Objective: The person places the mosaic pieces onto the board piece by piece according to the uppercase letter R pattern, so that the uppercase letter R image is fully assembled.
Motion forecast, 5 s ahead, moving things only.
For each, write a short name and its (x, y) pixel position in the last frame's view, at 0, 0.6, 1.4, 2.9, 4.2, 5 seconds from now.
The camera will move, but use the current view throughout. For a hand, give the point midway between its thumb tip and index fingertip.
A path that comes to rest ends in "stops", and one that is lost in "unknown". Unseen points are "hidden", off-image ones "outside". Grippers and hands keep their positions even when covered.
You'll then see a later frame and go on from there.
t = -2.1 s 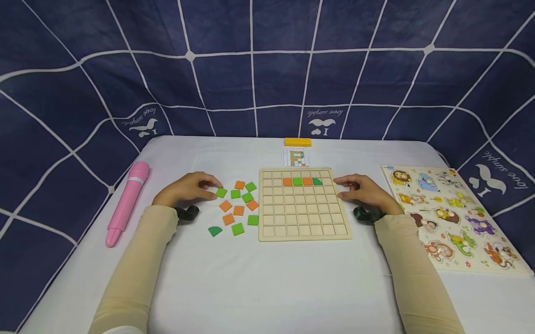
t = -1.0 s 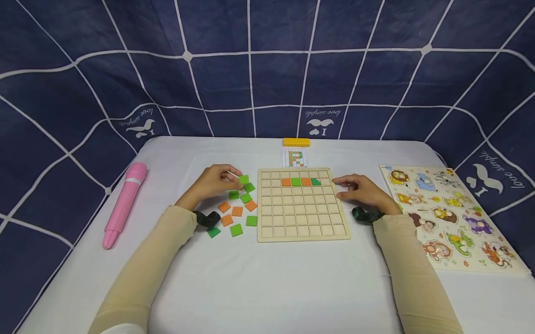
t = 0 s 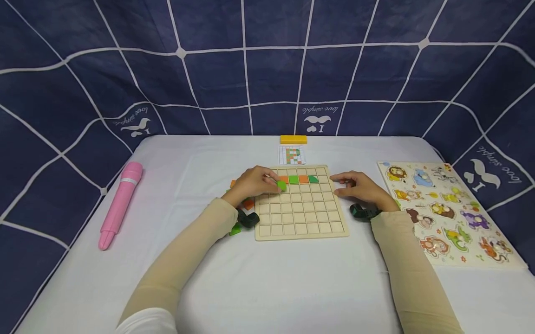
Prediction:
orange square tile: (233, 184) (233, 184) (233, 184) (233, 184) (235, 180) (248, 177)
left hand: (277, 187) (281, 189) (276, 188) (225, 178) (228, 182) (242, 178)

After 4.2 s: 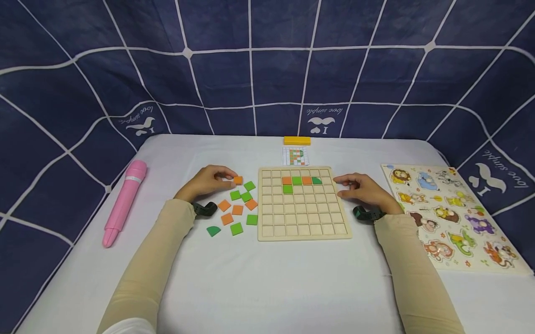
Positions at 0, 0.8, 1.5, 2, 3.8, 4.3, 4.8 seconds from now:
orange square tile: (238, 180) (251, 177) (282, 192) (287, 196) stops
left hand: (231, 182) (245, 178) (277, 194) (283, 200) (239, 182) (224, 181) (225, 187)

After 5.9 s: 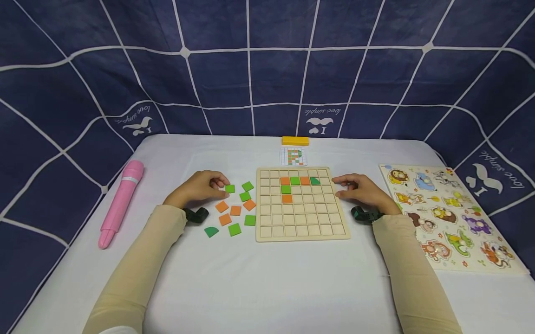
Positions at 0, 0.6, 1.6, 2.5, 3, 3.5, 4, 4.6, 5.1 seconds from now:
light green square tile: (230, 188) (231, 183) (273, 190) (296, 198) stops
left hand: (222, 192) (222, 186) (266, 193) (290, 201) (292, 202) (293, 202) (289, 198) (243, 191) (219, 190)

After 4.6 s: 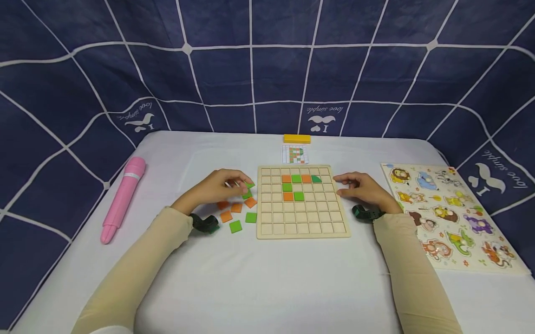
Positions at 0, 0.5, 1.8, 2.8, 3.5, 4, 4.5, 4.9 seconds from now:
orange square tile: (223, 205) (223, 205) (223, 205) (226, 194) (240, 187) (265, 186) (284, 185) (301, 188)
left hand: (245, 188) (220, 187) (216, 202) (218, 197) (232, 190) (257, 190) (279, 189) (297, 191)

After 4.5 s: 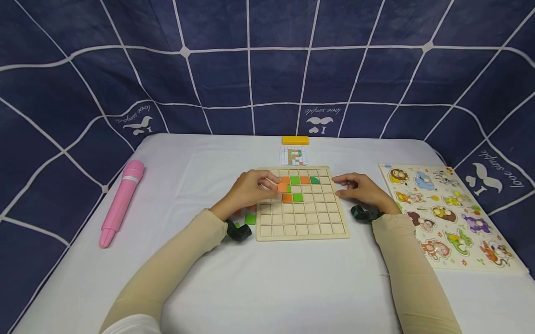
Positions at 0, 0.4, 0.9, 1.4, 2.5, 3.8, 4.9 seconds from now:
orange square tile: (283, 186) (300, 190) (309, 190) (307, 196) stops
dark green quarter-circle tile: (212, 230) (212, 230) (212, 230) (212, 230) (212, 230) (212, 230) (214, 218)
left hand: (277, 191) (295, 192) (305, 193) (305, 198) (291, 195) (211, 221) (208, 221)

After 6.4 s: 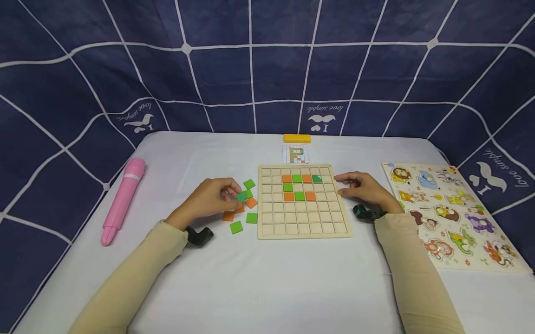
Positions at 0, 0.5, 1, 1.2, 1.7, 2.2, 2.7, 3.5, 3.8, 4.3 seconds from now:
dark green quarter-circle tile: (242, 197) (284, 188) (313, 186) (319, 185) (323, 192) (321, 195) stops
left hand: (236, 203) (279, 193) (310, 190) (317, 189) (322, 196) (318, 198) (317, 198) (297, 192) (273, 183) (246, 173)

